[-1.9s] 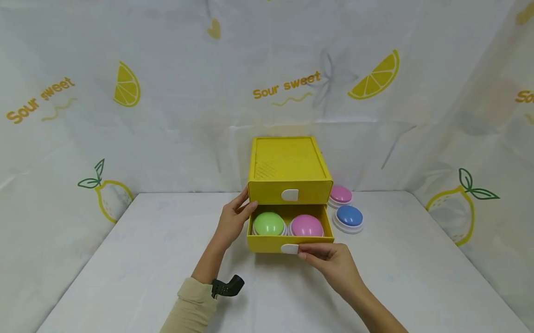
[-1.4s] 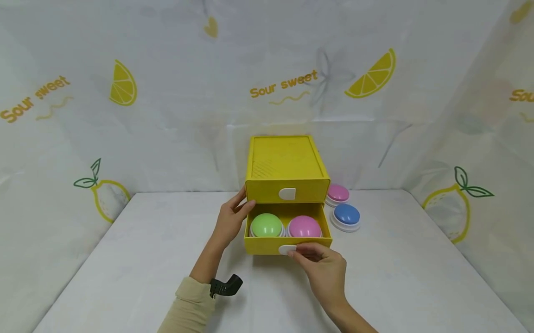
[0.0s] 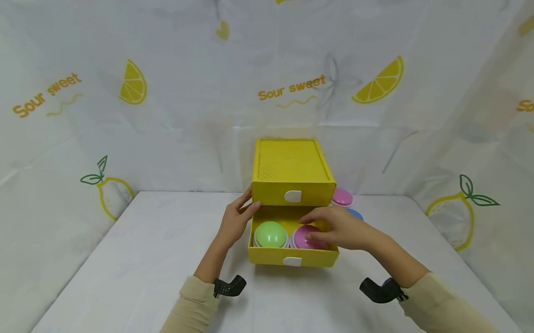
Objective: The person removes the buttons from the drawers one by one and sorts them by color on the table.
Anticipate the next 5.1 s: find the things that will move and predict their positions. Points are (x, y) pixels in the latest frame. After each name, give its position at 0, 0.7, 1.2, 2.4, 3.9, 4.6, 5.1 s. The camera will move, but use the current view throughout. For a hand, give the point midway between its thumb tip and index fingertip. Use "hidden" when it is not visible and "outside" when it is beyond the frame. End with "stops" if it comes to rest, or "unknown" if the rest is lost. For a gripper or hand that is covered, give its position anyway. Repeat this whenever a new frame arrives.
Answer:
pink button with white base: (308, 238) (310, 237) (311, 235) (385, 214) (381, 223) (368, 201) (367, 200)
right hand: (310, 232) (309, 238) (312, 235) (398, 203) (391, 223) (378, 202) (378, 198)

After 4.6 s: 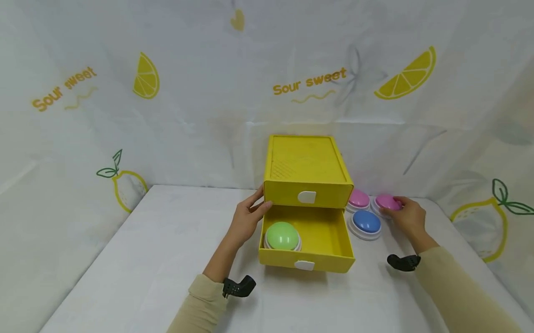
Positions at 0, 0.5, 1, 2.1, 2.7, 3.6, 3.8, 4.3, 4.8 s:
green button with white base: (283, 237) (283, 237) (283, 237) (282, 237) (283, 238) (333, 224) (362, 224) (386, 242) (379, 252)
right hand: (397, 205) (398, 200) (357, 214) (291, 228) (286, 236) (340, 214) (370, 214) (392, 231) (386, 241)

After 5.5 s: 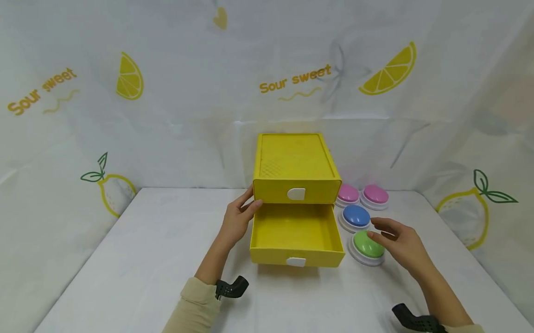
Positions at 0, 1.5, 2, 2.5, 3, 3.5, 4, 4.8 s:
yellow drawer with white handle: (296, 252) (295, 231) (295, 230) (295, 225) (294, 215) stops
right hand: (375, 228) (308, 236) (309, 241) (304, 236) (303, 223) (303, 218) (300, 236) (302, 245)

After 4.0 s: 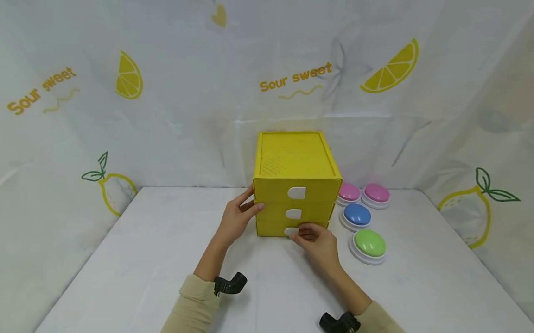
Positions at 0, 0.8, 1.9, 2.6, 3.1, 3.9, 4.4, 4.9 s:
yellow drawer with white handle: (292, 229) (293, 237) (294, 265) stops
blue button with white base: hidden (304, 242) (304, 242) (304, 242) (302, 249) (305, 249) (308, 244) (337, 218)
right hand: (300, 234) (303, 244) (306, 278) (309, 241) (306, 240) (310, 247) (314, 242) (351, 215)

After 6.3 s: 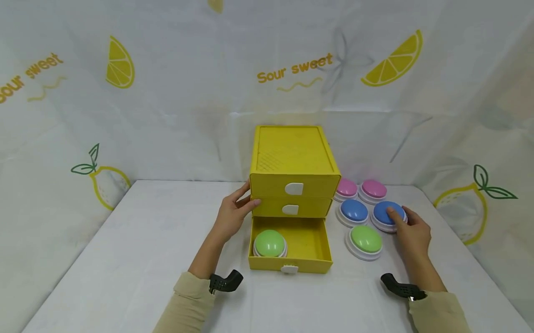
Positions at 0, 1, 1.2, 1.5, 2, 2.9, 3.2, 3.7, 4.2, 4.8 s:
green button with white base: (270, 244) (270, 244) (270, 244) (270, 244) (270, 244) (270, 244) (270, 244) (270, 242) (268, 245) (282, 232)
right hand: (407, 209) (398, 212) (396, 211) (395, 208) (378, 196) (276, 228) (271, 233) (272, 237) (267, 240) (286, 222)

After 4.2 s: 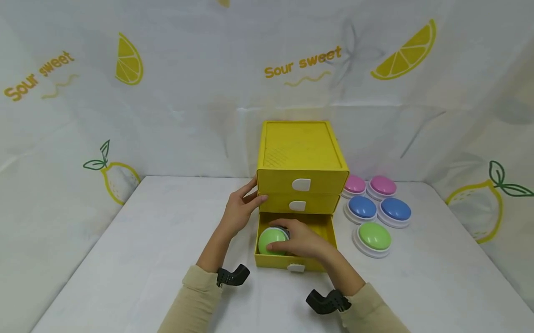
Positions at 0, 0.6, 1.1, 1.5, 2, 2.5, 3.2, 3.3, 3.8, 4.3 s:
green button with white base: (275, 241) (289, 229) (364, 229) (409, 230) (413, 238) stops
right hand: (273, 237) (293, 219) (371, 216) (420, 220) (424, 224) (426, 232) (419, 231) (419, 229) (361, 240) (310, 274)

